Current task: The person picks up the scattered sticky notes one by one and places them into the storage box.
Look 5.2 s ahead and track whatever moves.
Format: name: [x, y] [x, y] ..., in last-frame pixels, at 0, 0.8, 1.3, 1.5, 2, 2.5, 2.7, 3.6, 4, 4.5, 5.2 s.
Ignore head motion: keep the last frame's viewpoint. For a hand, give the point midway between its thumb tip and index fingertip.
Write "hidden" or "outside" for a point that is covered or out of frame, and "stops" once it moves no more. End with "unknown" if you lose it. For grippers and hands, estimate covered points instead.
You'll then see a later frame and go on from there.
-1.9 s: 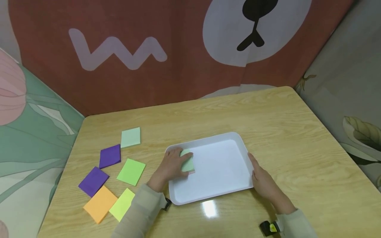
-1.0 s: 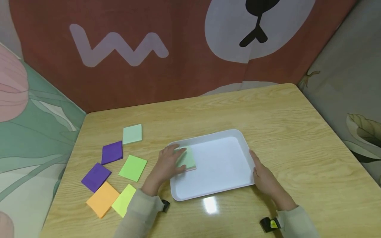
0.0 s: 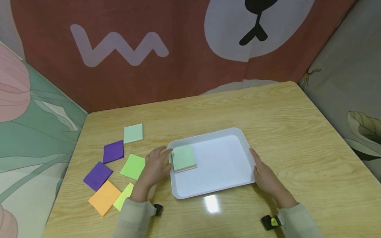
lime green sticky note pad: [134, 167] [134, 167] [134, 167] [134, 167] [134, 167] [134, 167] [134, 167] [134, 167] [134, 167] [134, 167] [135, 156]
left hand: [173, 157] [166, 159] [164, 160] [162, 161] [159, 162] [156, 163] [154, 163] [149, 162] [146, 163] [143, 163] [144, 161]

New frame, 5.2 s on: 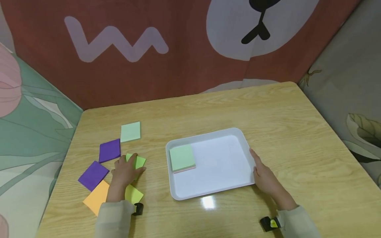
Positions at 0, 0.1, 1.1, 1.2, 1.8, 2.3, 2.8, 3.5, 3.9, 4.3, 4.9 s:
lime green sticky note pad: [136, 163] [136, 164] [142, 167] [144, 166] [151, 162] [157, 160] [165, 157] [175, 156] [179, 155] [184, 155] [186, 156]
left hand: [141, 161] [142, 161] [147, 164] [149, 163] [156, 160] [163, 158] [171, 158] [180, 158] [184, 158] [189, 159] [193, 160]

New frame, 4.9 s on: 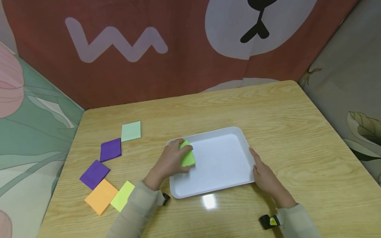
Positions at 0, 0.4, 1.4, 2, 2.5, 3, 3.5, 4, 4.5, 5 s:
yellow sticky note pad: [123, 196] [123, 196] [123, 196] [123, 196] [123, 196] [123, 196] [123, 196] [123, 196] [130, 194] [136, 186]
left hand: [193, 159] [192, 159] [192, 158] [185, 160] [170, 164] [159, 175] [146, 181] [140, 190] [140, 190] [144, 186]

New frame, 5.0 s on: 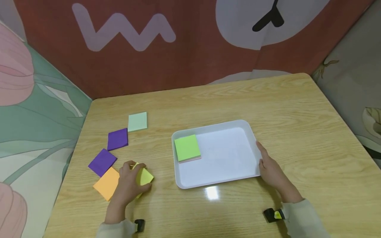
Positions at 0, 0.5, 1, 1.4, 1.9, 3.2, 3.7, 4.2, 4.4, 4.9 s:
yellow sticky note pad: [143, 177] [153, 165] [161, 158] [165, 155] [171, 152] [190, 148] stops
left hand: [149, 176] [158, 165] [166, 159] [170, 158] [176, 155] [195, 152] stops

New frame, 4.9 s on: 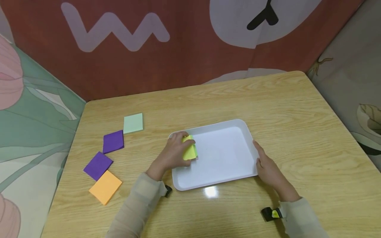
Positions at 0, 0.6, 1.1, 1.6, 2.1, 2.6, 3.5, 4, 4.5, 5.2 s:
left hand: [194, 153] [195, 152] [194, 151] [189, 149] [180, 145] [168, 137] [153, 131] [150, 130] [148, 128] [145, 127]

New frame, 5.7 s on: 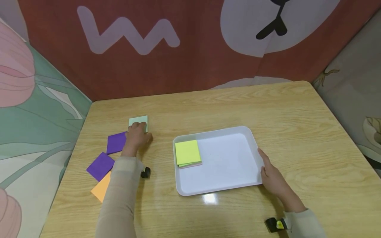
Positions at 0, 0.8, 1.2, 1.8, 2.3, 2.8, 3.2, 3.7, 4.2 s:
pale mint sticky note pad: [139, 123] [139, 123] [139, 123] [139, 123] [143, 122] [145, 127] [148, 127] [150, 131] [153, 136]
left hand: [149, 129] [146, 127] [145, 125] [146, 121] [147, 122] [149, 125] [151, 125] [153, 130] [156, 134]

